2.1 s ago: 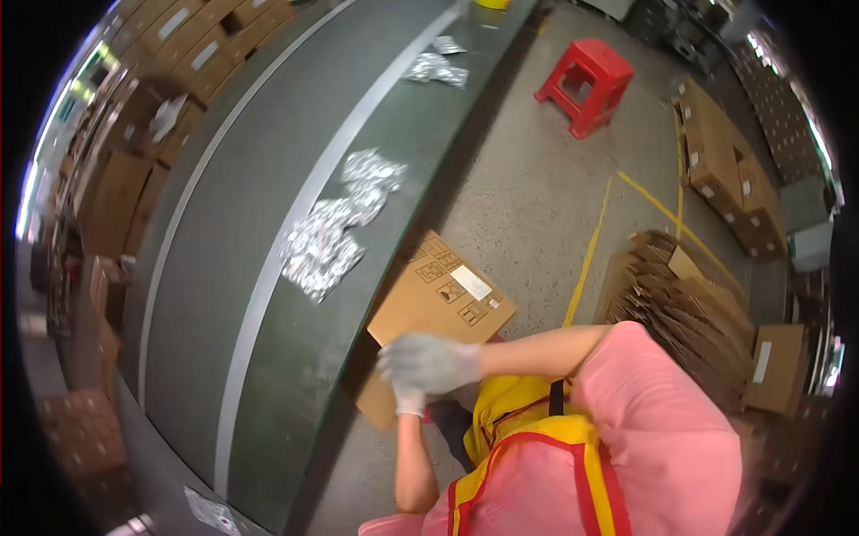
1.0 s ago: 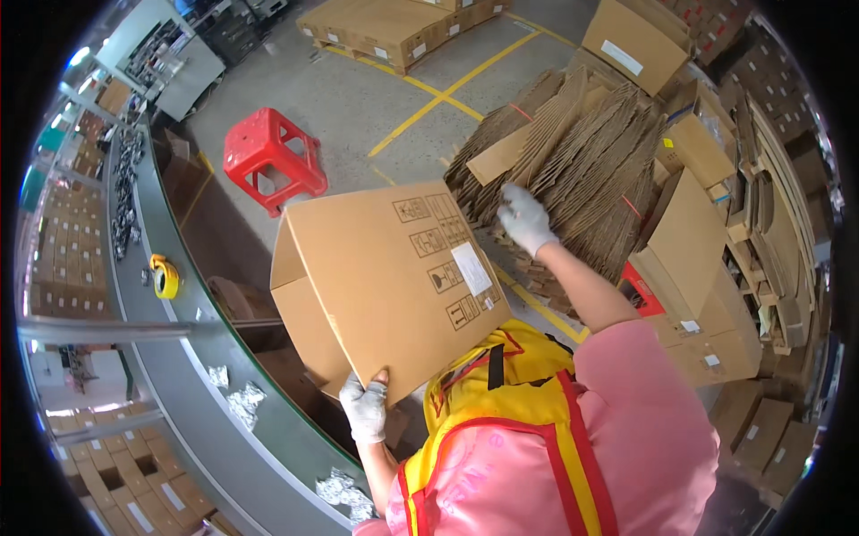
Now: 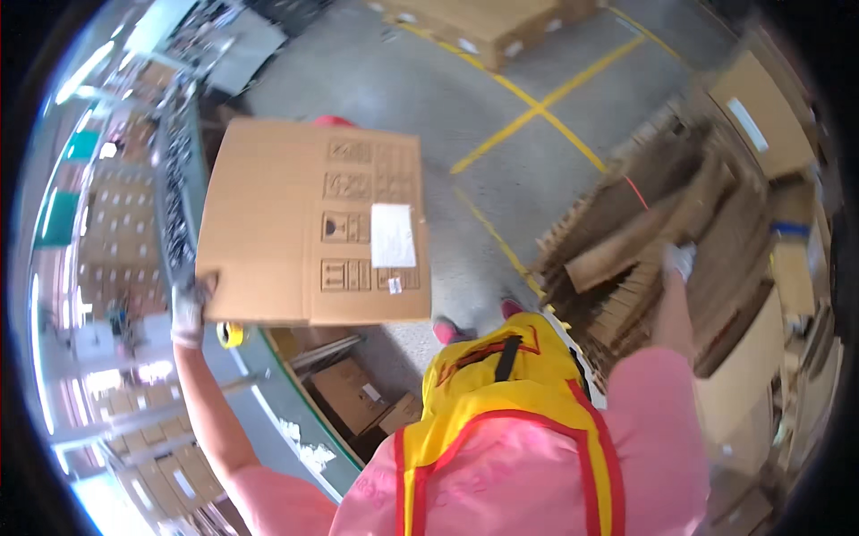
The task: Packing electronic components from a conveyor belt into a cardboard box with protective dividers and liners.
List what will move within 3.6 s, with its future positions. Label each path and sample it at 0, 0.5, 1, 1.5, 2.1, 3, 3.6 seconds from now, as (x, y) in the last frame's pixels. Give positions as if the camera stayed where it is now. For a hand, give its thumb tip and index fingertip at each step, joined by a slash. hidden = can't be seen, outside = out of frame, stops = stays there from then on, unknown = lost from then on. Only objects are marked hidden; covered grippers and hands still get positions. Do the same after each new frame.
open cardboard box: (315, 224) (308, 157) (295, 141) (294, 130) stops
slotted cardboard divider: (664, 248) (637, 255) (413, 111) (190, 162) (205, 266) (214, 287) (214, 287)
clear plastic liner bag: hidden hidden (283, 146) (294, 145) (305, 145) (340, 158) (285, 109)
left hand: (206, 281)/(212, 267) (206, 167)/(204, 156) (264, 205)/(264, 199) (204, 172)/(217, 158) (197, 274)/(202, 270) (239, 148)/(234, 140) (256, 102)/(264, 98)
right hand: (670, 242)/(689, 243) (663, 256)/(676, 249) (455, 128)/(474, 101) (231, 140)/(222, 127) (239, 147)/(240, 140) (316, 146)/(320, 149) (261, 100)/(262, 106)

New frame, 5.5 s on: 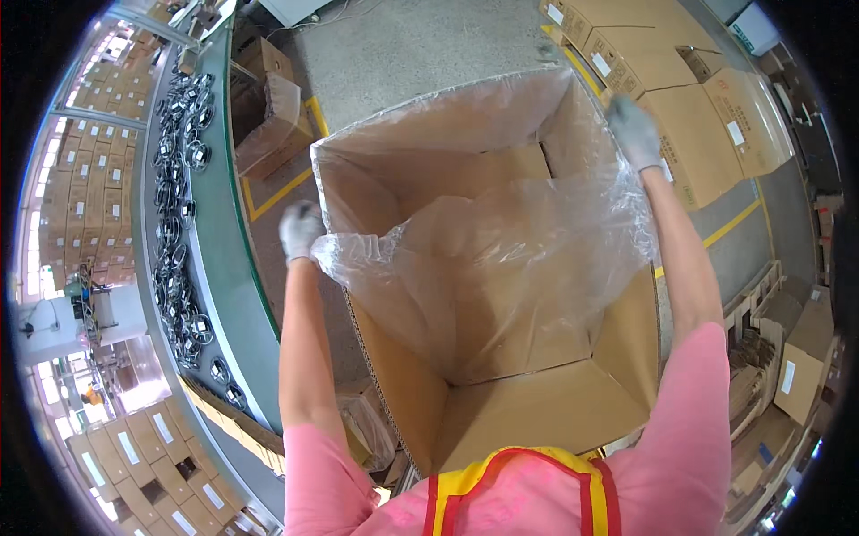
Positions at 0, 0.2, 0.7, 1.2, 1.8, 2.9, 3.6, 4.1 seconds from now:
open cardboard box: (490, 275) (490, 275) (490, 275) (490, 275) (490, 275) (490, 275) (490, 275) (455, 330)
slotted cardboard divider: (235, 422) (235, 422) (235, 422) (235, 422) (275, 481) outside (513, 520) (474, 283)
clear plastic liner bag: (483, 221) (467, 221) (482, 242) (474, 297) (468, 217) (462, 334) stops
left hand: (288, 214)/(295, 214) (301, 148)/(292, 140) (443, 354)/(440, 339) (387, 508)/(401, 504) (277, 452)/(260, 475) outside/(383, 521) (438, 412)/(423, 371) (410, 449)/(372, 431)
right hand: (579, 104)/(584, 94) (494, 100)/(490, 76) (587, 397)/(584, 370) (657, 400)/(655, 397) (594, 371)/(595, 354) outside/(462, 499) (617, 450)/(602, 414) (541, 217)/(544, 216)

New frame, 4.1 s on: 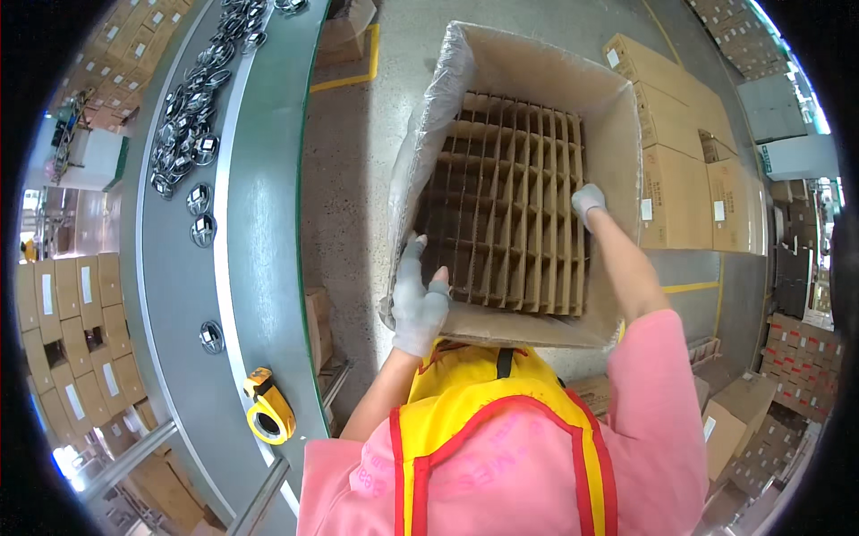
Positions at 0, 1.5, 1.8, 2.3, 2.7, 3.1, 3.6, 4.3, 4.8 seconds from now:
open cardboard box: (517, 188) (479, 157) (457, 169) (286, 112) (285, 27) (137, 111) stops
slotted cardboard divider: (507, 204) (468, 225) (476, 209) (476, 209) hidden hidden hidden hidden hidden
clear plastic liner bag: (517, 181) (517, 181) (462, 93) (342, 75) outside outside stops
bunch of coiled black power cords: hidden hidden hidden hidden hidden hidden hidden (154, 240) (137, 247)
left hand: (432, 276)/(408, 242) (429, 234)/(412, 203) (425, 270)/(410, 232) (400, 209)/(386, 183) (237, 226)/(207, 226) (202, 207)/(181, 213) (184, 194)/(170, 195) (193, 329)/(189, 335) (179, 309)/(175, 310)
right hand: (565, 194)/(566, 196) (489, 165)/(496, 146) (434, 31)/(443, 21) (402, 39)/(399, 17) (399, 12)/outside (292, 36)/(286, 35) (186, 124)/(194, 117) (185, 240)/(175, 240) (169, 237)/(154, 238)

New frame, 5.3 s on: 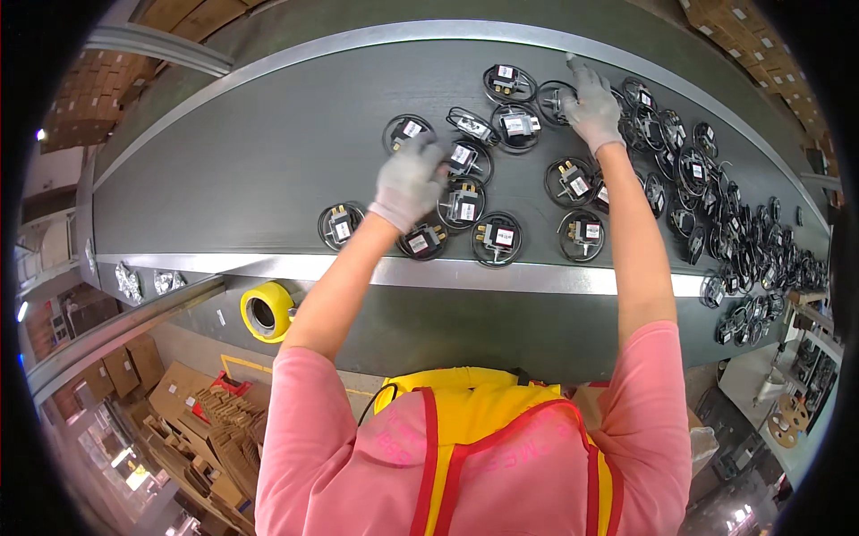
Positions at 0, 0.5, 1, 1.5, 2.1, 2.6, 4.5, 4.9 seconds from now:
bunch of coiled black power cords: (472, 125) (475, 100) (406, 94) (359, 92) (315, 150) (325, 220) (423, 181) (455, 212)
bunch of coiled black power cords: (515, 126) (515, 126) (515, 126) (486, 127) (493, 126) (429, 152) (499, 248) (546, 262)
left hand: (442, 167)/(447, 149) (486, 129)/(484, 89) (400, 115)/(419, 101) (368, 111)/(371, 96) (313, 165)/(307, 160) (338, 229)/(336, 228) (413, 224)/(419, 206) (436, 253)/(430, 231)
right hand: (561, 90)/(565, 64) (547, 138)/(551, 124) (529, 182)/(526, 160) (501, 146)/(504, 124) (510, 148)/(513, 129) (485, 173)/(461, 156) (466, 255)/(459, 250) (499, 251)/(493, 241)

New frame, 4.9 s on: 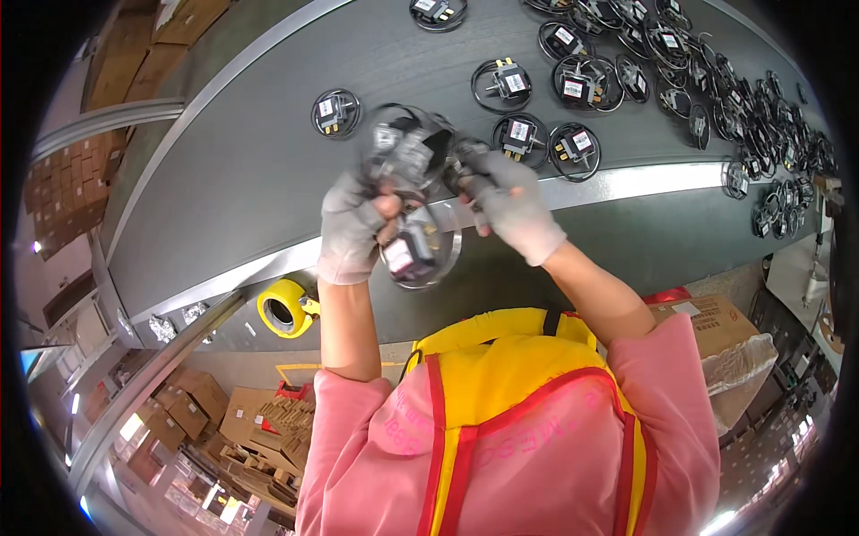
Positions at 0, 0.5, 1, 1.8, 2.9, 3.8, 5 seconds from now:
bunch of coiled black power cords: (400, 150) (305, 201) (324, 166) (350, 146) (346, 149) (428, 110) (723, 333)
bunch of coiled black power cords: (463, 161) (540, 137) (477, 171) (549, 55) (490, 59) (745, 350) (709, 381)
left hand: (392, 197)/(381, 177) (332, 210)/(318, 205) (356, 180)/(341, 180) (382, 148)/(382, 153) (348, 159)/(362, 156) (442, 120)/(436, 105) (718, 345)/(723, 334)
right hand: (465, 177)/(459, 169) (529, 177)/(531, 154) (464, 202)/(462, 173) (531, 79)/(538, 87) (491, 84)/(481, 76) (732, 360)/(736, 351) (712, 368)/(707, 370)

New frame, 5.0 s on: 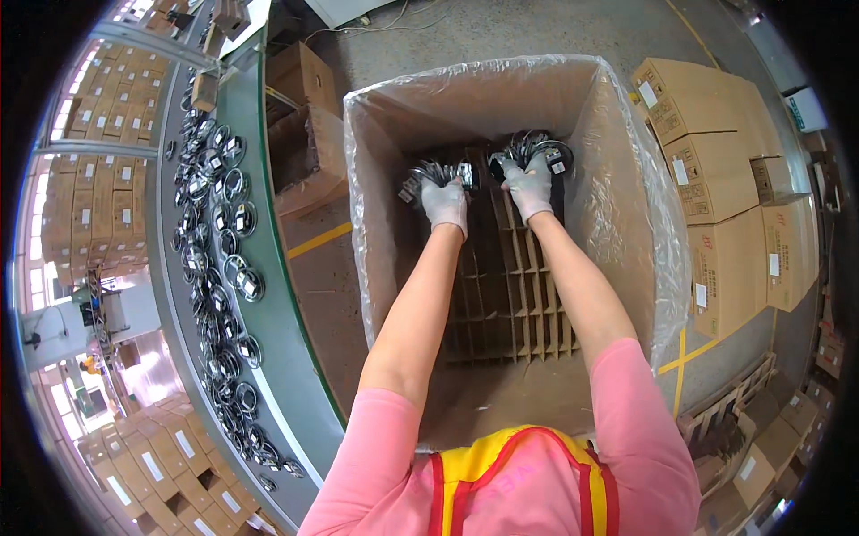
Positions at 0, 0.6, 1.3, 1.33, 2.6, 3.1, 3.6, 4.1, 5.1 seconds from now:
bunch of coiled black power cords: (438, 180) (461, 170) (438, 171) (430, 172) (442, 173) (438, 171) (454, 169) (447, 171) (436, 174)
bunch of coiled black power cords: (532, 155) (527, 165) (512, 164) (504, 163) (511, 164) (501, 162) (510, 163) (495, 162) (499, 165)
left hand: (460, 178)/(443, 171) (419, 177)/(430, 177) (426, 187)/(425, 188) (422, 187)/(418, 188) (441, 179)/(434, 175) (421, 192)/(409, 179) (444, 181)/(441, 159) (449, 188)/(438, 177) (420, 187)/(411, 183)
right hand: (505, 161)/(519, 162) (548, 161)/(546, 165) (543, 154)/(540, 177) (540, 154)/(538, 177) (548, 151)/(542, 154) (522, 166)/(522, 143) (528, 162)/(535, 154) (499, 173)/(506, 139) (508, 165)/(518, 156)

